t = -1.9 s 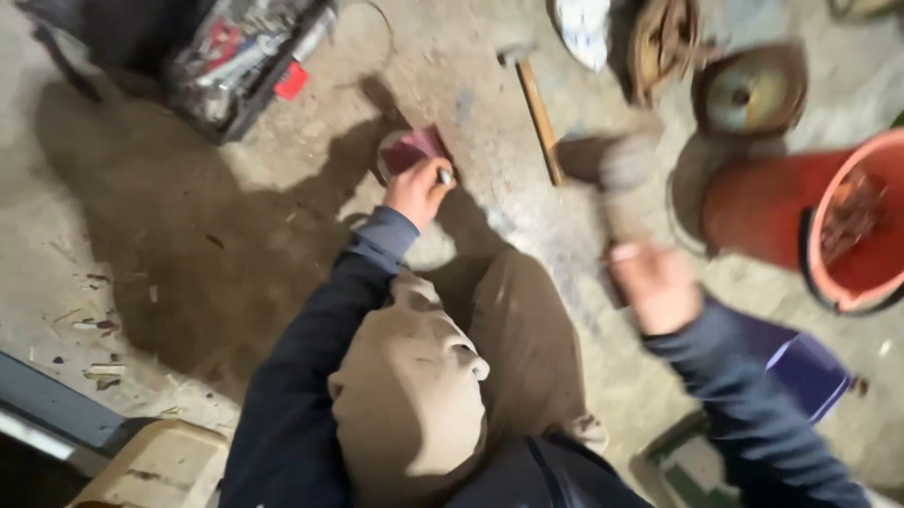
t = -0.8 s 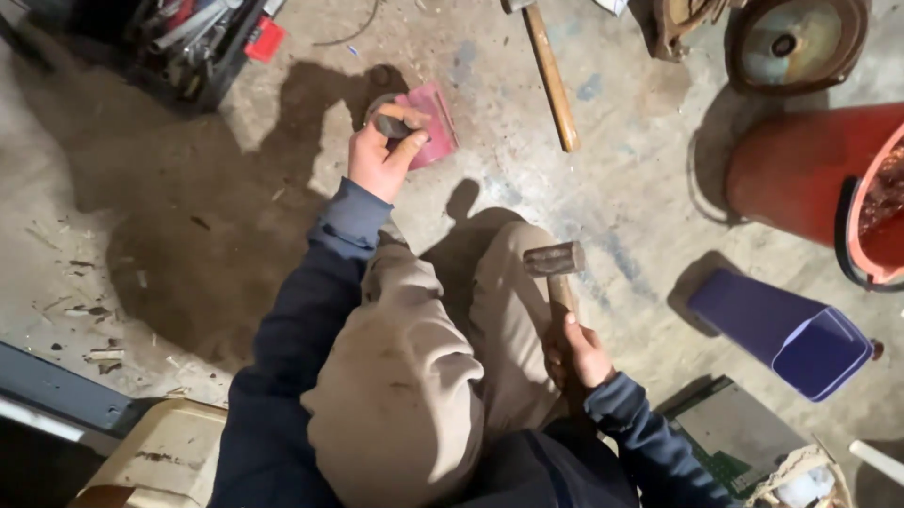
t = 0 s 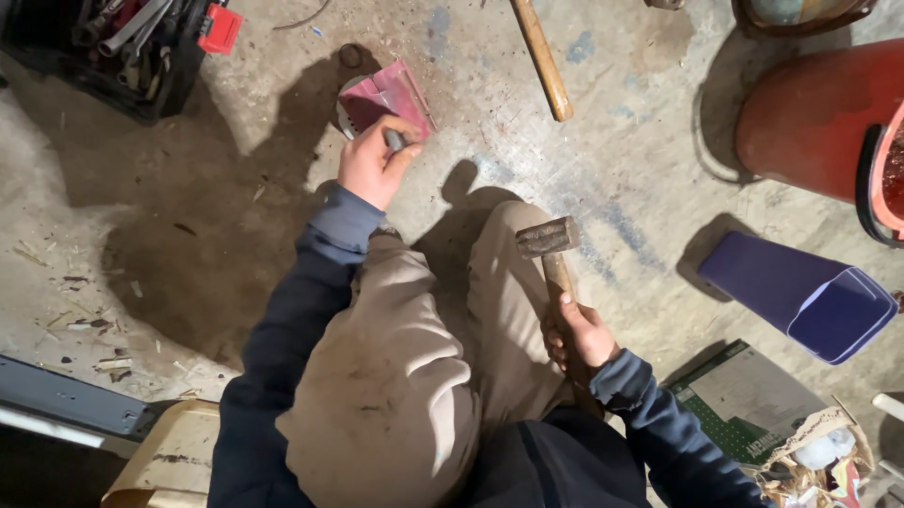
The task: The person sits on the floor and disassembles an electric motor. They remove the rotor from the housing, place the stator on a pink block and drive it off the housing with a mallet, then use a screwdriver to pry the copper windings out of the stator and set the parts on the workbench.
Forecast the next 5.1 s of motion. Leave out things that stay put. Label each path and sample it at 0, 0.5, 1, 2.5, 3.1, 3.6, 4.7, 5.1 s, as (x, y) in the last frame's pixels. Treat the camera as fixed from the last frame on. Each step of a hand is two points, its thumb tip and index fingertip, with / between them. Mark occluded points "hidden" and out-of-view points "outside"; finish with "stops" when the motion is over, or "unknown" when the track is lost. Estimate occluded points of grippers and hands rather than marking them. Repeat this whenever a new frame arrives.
small sledge hammer with wooden handle: (559, 279) (513, 245) (498, 176) (546, 268) (551, 254) (550, 246) (544, 256) (540, 256)
flat steel chisel: (394, 140) (413, 149) (417, 148) (397, 120) (474, 57) (453, 58) (275, 146) (253, 206)
pink metal motor housing: (387, 103) (387, 103) (387, 103) (387, 103) (499, 89) (475, 103) (350, 146) (347, 152)
left hand: (416, 146)/(409, 135) (420, 152)/(417, 140) (414, 155)/(419, 134) (407, 138)/(397, 111) (479, 71)/(481, 44) (477, 105)/(460, 92) (308, 152)/(298, 131) (268, 206)/(242, 188)
right hand: (565, 291)/(557, 332) (523, 271)/(519, 288) (511, 211)/(512, 229) (556, 269)/(537, 307) (563, 256)/(545, 287) (562, 255)/(545, 282) (551, 263)/(540, 288) (549, 266)/(537, 290)

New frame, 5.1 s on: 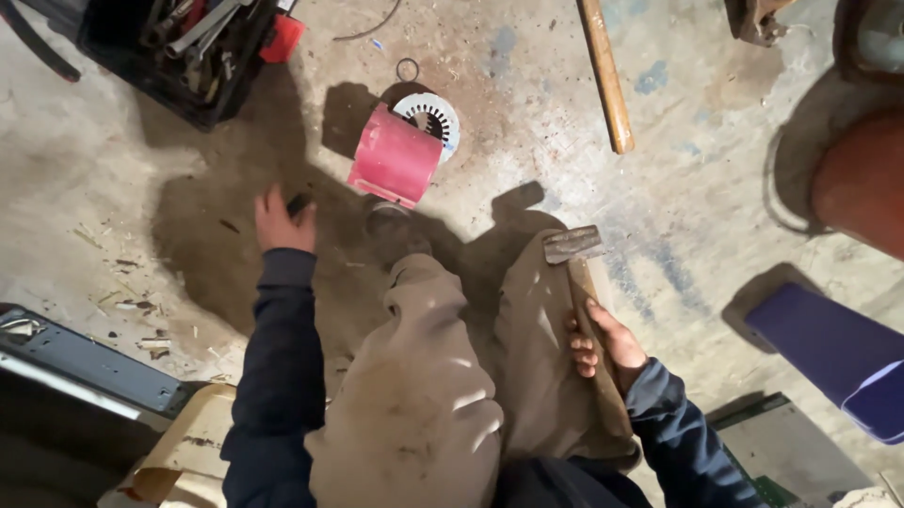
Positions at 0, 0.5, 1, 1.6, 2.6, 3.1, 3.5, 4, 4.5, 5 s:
small sledge hammer with wooden handle: (583, 292) (585, 291) (589, 288) (572, 288) (505, 200) (546, 160) (512, 189) (690, 210) (617, 139) (476, 221)
flat steel chisel: (297, 206) hidden hidden (292, 230) stops
pink metal motor housing: (394, 158) (395, 154) (405, 131) (418, 178) (426, 126) (426, 126) (420, 125) (421, 136) (418, 131) (407, 137)
left hand: (311, 207)/(288, 187) (392, 123)/(387, 100) (395, 172)/(366, 91) (383, 168)/(381, 170) (391, 110)/(391, 121) (387, 107)/(390, 123) (372, 101)/(388, 127) (373, 108)/(381, 120) (371, 100)/(381, 117) (364, 103)/(373, 118)
right hand: (592, 304)/(575, 327) (588, 305)/(572, 329) (589, 302)/(572, 324) (571, 300)/(563, 325) (505, 228)/(520, 223) (539, 191)/(551, 187) (505, 221)/(512, 223) (597, 189)/(587, 221) (582, 173)/(577, 199) (474, 245)/(488, 245)

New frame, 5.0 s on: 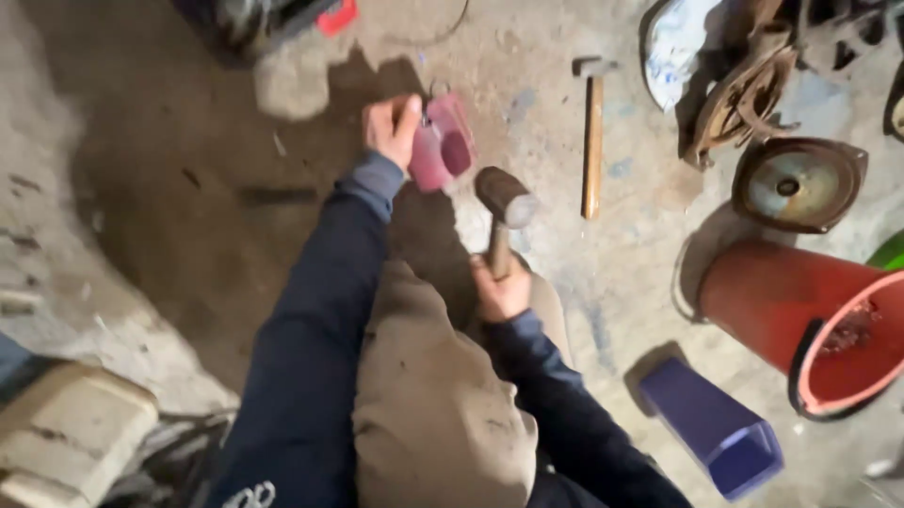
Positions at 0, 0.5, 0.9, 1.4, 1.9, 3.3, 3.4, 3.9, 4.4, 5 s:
small sledge hammer with wooden handle: (501, 233) (494, 227) (787, 277) (570, 203) (515, 240) (526, 191) stops
flat steel chisel: (277, 196) (277, 196) (277, 196) (277, 196) (277, 196) (277, 196) (277, 196) (277, 196) (288, 184) (415, 209)
pink metal motor housing: (439, 143) (443, 150) (449, 142) (450, 148) (437, 154) (449, 159) (445, 160) (432, 157) (449, 154) (449, 154)
left hand: (423, 96)/(419, 113) (428, 103)/(428, 112) (432, 97)/(428, 113) (435, 104)/(433, 116) (424, 107)/(425, 112) (425, 105)/(425, 128) (422, 104)/(424, 131) (428, 99)/(430, 129) (307, 198)/(300, 173) (403, 210)/(393, 180)
right hand: (477, 258)/(485, 262) (464, 256)/(471, 262) (684, 224)/(681, 240) (528, 234)/(532, 258) (486, 263)/(492, 265) (461, 111)/(461, 94) (440, 112)/(448, 111) (433, 81)/(450, 108) (527, 150)/(523, 160) (429, 218)/(443, 189)

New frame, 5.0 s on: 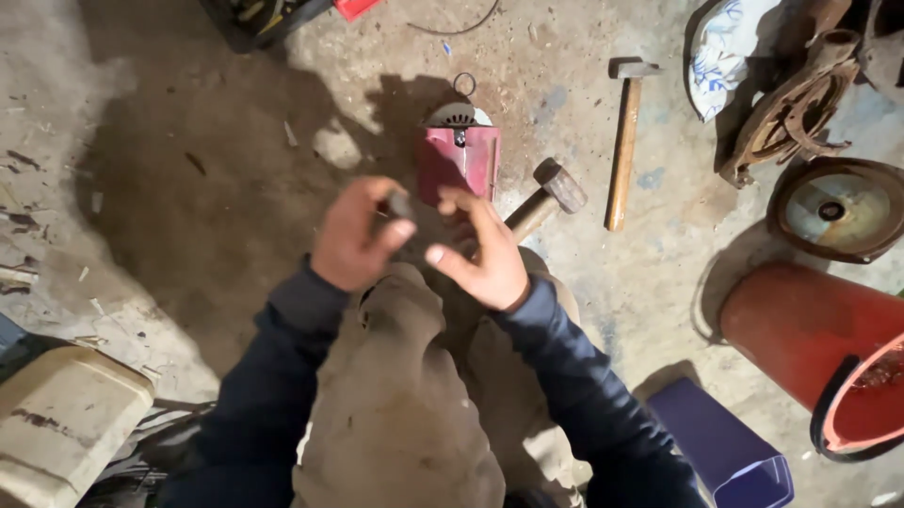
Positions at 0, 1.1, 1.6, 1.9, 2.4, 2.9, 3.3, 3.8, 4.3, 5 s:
flat steel chisel: (421, 226) (538, 213) (536, 192) (524, 190) (504, 187) (493, 184) (486, 192) (502, 184) (514, 184) (514, 169)
pink metal motor housing: (460, 164) (457, 170) (467, 168) (466, 167) (465, 172) (463, 167) (458, 169) (460, 165) (471, 174) (445, 180)
left hand: (408, 224)/(399, 192) (442, 187)/(503, 121) (454, 216)/(480, 125) (449, 210)/(480, 124) (442, 201)/(483, 130) (443, 203)/(485, 131) (432, 204)/(480, 135) (436, 199)/(477, 119) (457, 219)/(462, 128) (444, 217)/(417, 140)
right hand: (436, 236)/(451, 205) (553, 226)/(546, 210) (554, 204)/(542, 189) (545, 193)/(533, 179) (500, 197)/(508, 205) (467, 203)/(497, 200) (460, 206)/(487, 200) (473, 213)/(504, 192) (506, 202)/(523, 180) (485, 172)/(460, 178)

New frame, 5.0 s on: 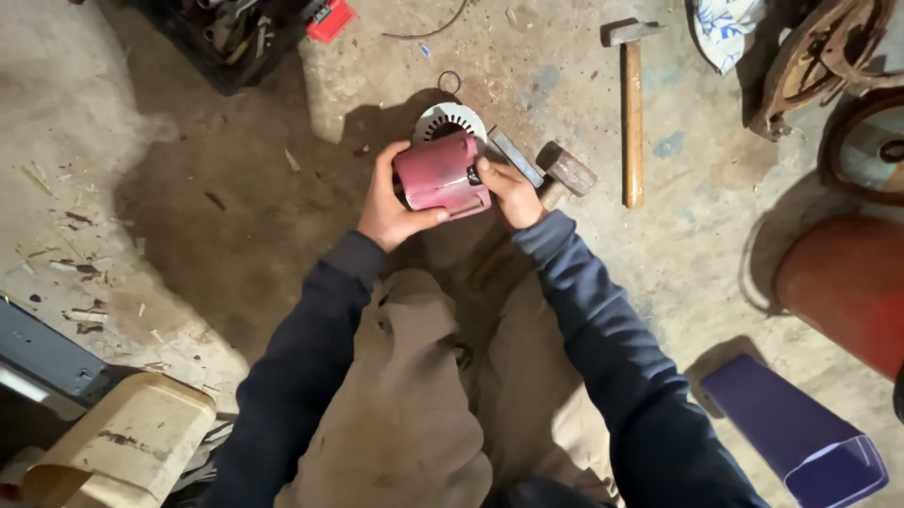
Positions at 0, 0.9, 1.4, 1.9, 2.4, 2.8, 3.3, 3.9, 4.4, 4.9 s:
pink metal motor housing: (441, 178) (419, 229) (398, 268) (371, 282) (309, 168) (297, 162) stops
steel stator with black windings: hidden hidden hidden (569, 248) (536, 238) (542, 247) (475, 232) (427, 240) (406, 247) (410, 249)
left hand: (445, 214)/(408, 142) (420, 271)/(382, 201) (400, 296)/(371, 239) (356, 314)/(344, 258) (322, 197)/(262, 167) (318, 211)/(256, 180) (452, 262)/(444, 187) (436, 270)/(402, 220) (418, 274)/(408, 219) (411, 281)/(390, 219)
right hand: (483, 163)/(461, 172) (467, 216)/(444, 209) (425, 265)/(410, 266) (605, 249)/(585, 252) (584, 235)/(560, 216) (588, 232)/(557, 219) (496, 258)/(480, 240) (465, 234)/(449, 238) (471, 229)/(466, 226) (432, 256)/(436, 228)

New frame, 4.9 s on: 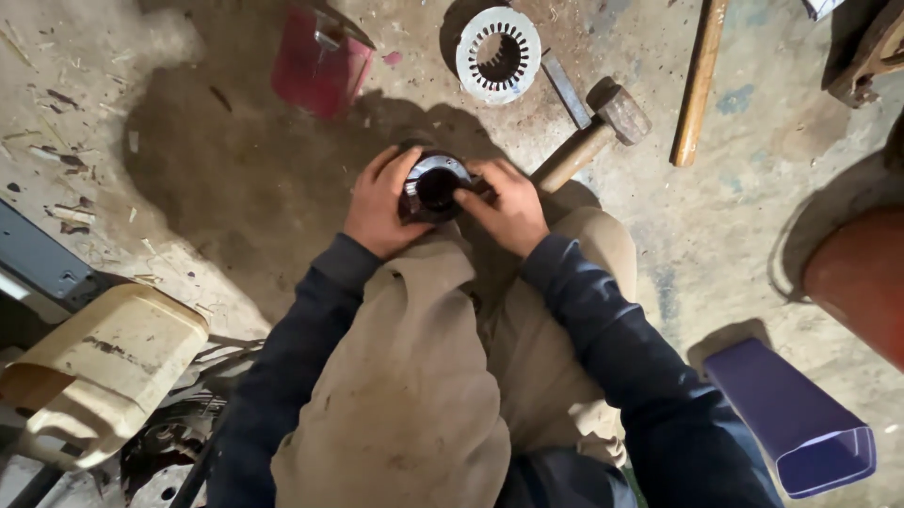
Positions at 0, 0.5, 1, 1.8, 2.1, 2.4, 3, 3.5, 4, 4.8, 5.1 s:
pink metal motor housing: (321, 63) (321, 63) (321, 63) (321, 63) (321, 63) (323, 64) (469, 115) (525, 22) outside (139, 427) outside
steel stator with black windings: (436, 186) (436, 186) (415, 173) (443, 194) (484, 166) (489, 158) (527, 182) (526, 189) (522, 177) (516, 153) (516, 153)
left hand: (431, 224)/(419, 149) (441, 226)/(426, 146) (418, 227)/(390, 114) (447, 226)/(429, 159) (401, 145)/(356, 68) (353, 106)/(263, 12) (460, 199)/(377, 8) (490, 146)/outside (538, 78)/outside outside outside
right hand: (460, 198)/(467, 166) (444, 183)/(476, 178) (493, 166)/(493, 190) (437, 240)/(459, 152) (468, 205)/(506, 127) (479, 197)/(508, 122) (519, 207)/(527, 136) (525, 215)/(518, 148) outside/(698, 69) (658, 416)/(649, 406) (800, 480)/(781, 461)

